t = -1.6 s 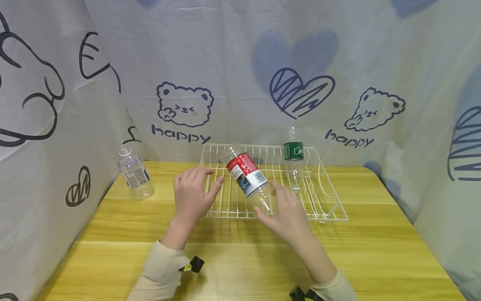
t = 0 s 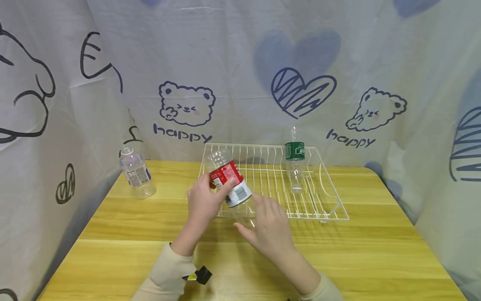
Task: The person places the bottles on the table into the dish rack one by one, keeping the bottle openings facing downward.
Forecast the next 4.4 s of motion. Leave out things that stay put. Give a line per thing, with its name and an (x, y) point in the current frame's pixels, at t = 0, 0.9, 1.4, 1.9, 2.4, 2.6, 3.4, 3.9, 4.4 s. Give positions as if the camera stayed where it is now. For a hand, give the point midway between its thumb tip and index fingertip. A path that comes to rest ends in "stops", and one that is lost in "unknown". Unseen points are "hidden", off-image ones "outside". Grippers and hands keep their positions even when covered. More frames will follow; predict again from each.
clear plastic bottle with red label: (235, 190) (209, 179) (203, 177) (211, 173) (234, 150) (245, 144) (267, 145) (265, 154) (262, 154)
left hand: (228, 179) (199, 166) (193, 165) (202, 159) (227, 138) (239, 132) (264, 135) (261, 140) (259, 144)
right hand: (241, 206) (275, 183) (309, 175) (313, 181) unknown

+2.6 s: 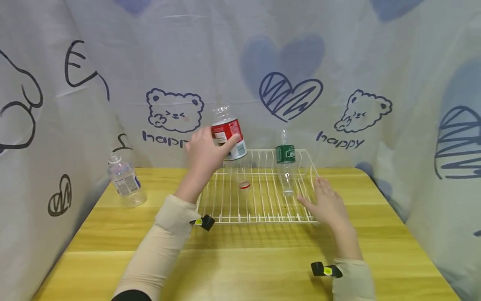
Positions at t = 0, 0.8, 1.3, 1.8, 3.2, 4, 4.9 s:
clear plastic bottle with red label: (233, 148) (257, 149) (256, 157) (253, 158) (258, 159) stops
left hand: (228, 136) (253, 139) (252, 144) (250, 148) (254, 144) (253, 142) (246, 137)

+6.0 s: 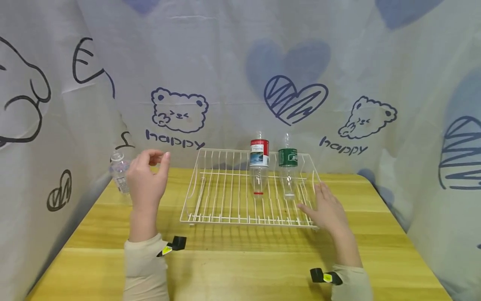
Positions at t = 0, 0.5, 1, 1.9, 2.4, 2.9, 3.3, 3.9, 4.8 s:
clear plastic bottle with blue portrait label: (123, 177) (123, 177) (127, 179) (127, 179) (126, 179) (139, 170) (147, 161) (183, 155) (231, 171)
left hand: (166, 154) (134, 162) (126, 169) (130, 174) (129, 176) (142, 167) (151, 160) (184, 158) (229, 175)

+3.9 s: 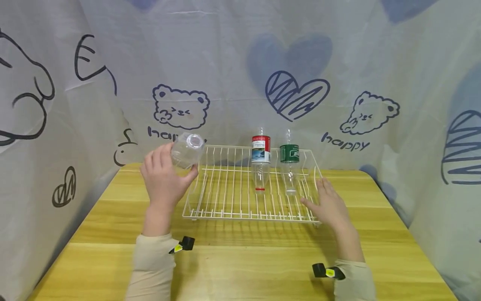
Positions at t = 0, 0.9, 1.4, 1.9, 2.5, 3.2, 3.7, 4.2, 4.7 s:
clear plastic bottle with blue portrait label: (186, 151) (233, 167) (255, 183) (269, 194) (271, 197) (269, 191) (265, 191) (253, 196) (250, 196)
left hand: (186, 155) (231, 172) (249, 185) (264, 195) (265, 197) (259, 187) (246, 178) stops

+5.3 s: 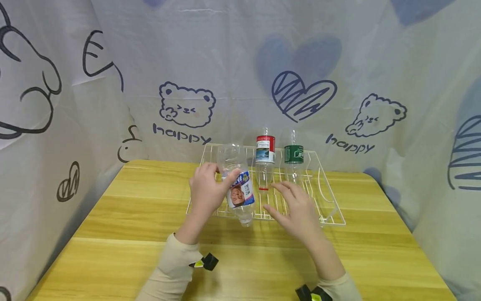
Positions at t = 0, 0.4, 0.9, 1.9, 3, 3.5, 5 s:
clear plastic bottle with blue portrait label: (239, 184) (221, 174) (211, 170) (221, 164) (237, 146) (237, 151) (236, 160)
left hand: (231, 174) (213, 165) (203, 161) (217, 157) (232, 136) (233, 142) (233, 152)
right hand: (265, 193) (289, 183) (308, 182) (307, 187) unknown

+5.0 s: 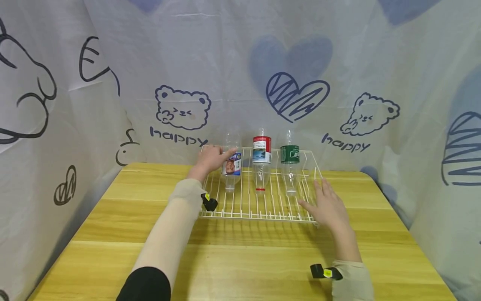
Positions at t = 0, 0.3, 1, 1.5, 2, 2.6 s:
left hand: (229, 153) (229, 153) (229, 156) (227, 150) (227, 147) (220, 138)

